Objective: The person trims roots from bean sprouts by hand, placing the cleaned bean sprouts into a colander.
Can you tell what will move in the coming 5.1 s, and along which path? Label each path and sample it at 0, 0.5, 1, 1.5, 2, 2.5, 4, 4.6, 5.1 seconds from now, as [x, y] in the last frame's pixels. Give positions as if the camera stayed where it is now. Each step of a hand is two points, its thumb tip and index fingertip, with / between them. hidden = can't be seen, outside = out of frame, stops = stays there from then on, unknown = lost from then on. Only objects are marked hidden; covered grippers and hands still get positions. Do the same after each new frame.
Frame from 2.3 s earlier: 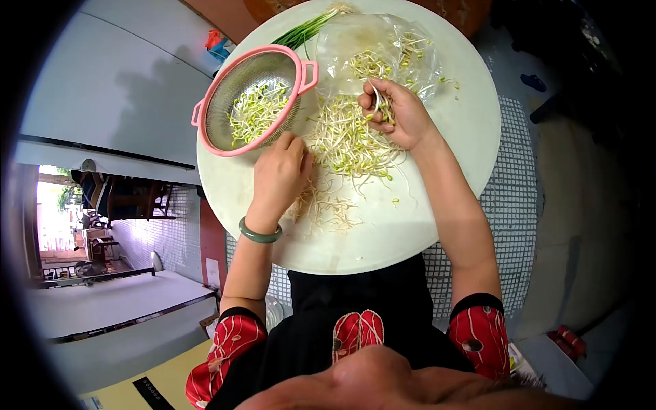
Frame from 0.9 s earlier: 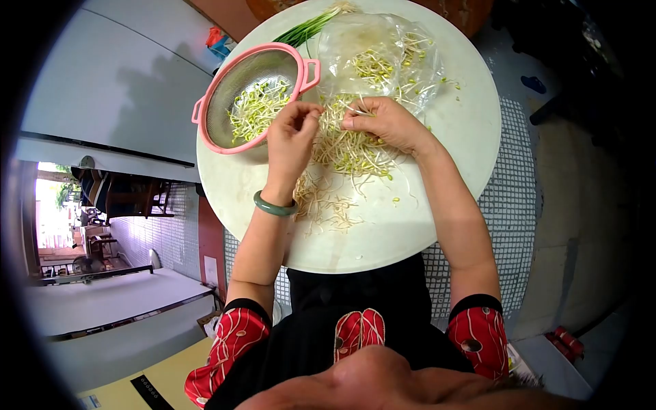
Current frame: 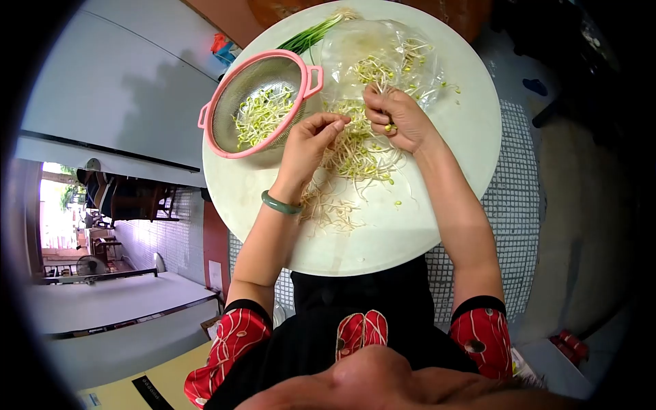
handful of bean sprouts: [384, 102] [365, 118] [379, 117] [388, 109] [395, 96] [371, 125] [394, 109] [375, 110] [366, 106]
left hand: [342, 123]/[347, 122] [343, 129]/[347, 128] [322, 121]/[328, 123] [357, 137]/[353, 116] [336, 121]/[340, 123] [334, 129]/[344, 126] [337, 157]/[331, 147] [314, 127]/[319, 128] [339, 142]/[341, 144]
right hand: [368, 93]/[366, 98] [344, 118]/[342, 120] [358, 103]/[359, 111] [390, 92]/[387, 98] [398, 68]/[390, 71] [353, 98]/[343, 108] [391, 82]/[389, 93] [356, 98]/[358, 106] [344, 111]/[347, 111]

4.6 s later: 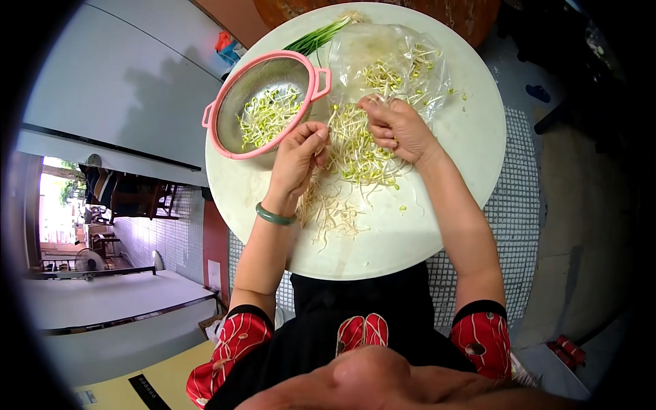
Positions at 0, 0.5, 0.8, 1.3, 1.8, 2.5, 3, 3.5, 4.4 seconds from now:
handful of bean sprouts: [383, 115] [374, 111] [376, 107] [270, 29] hidden hidden hidden hidden hidden
left hand: [322, 130]/[326, 131] [346, 146]/[349, 148] [337, 149]/[340, 151] [336, 171]/[328, 169] [344, 184]/[340, 177] [332, 182]/[332, 182] [327, 170]/[335, 178] [347, 179]/[343, 181] [331, 214]/[336, 203]
right hand: [365, 103]/[366, 111] [353, 116]/[355, 116] [354, 111]/[356, 113] [249, 41]/[252, 45] [226, 72]/[243, 86] [511, 207]/[500, 204] [354, 185]/[344, 191] [362, 191]/[352, 197] [557, 201]/[548, 190]

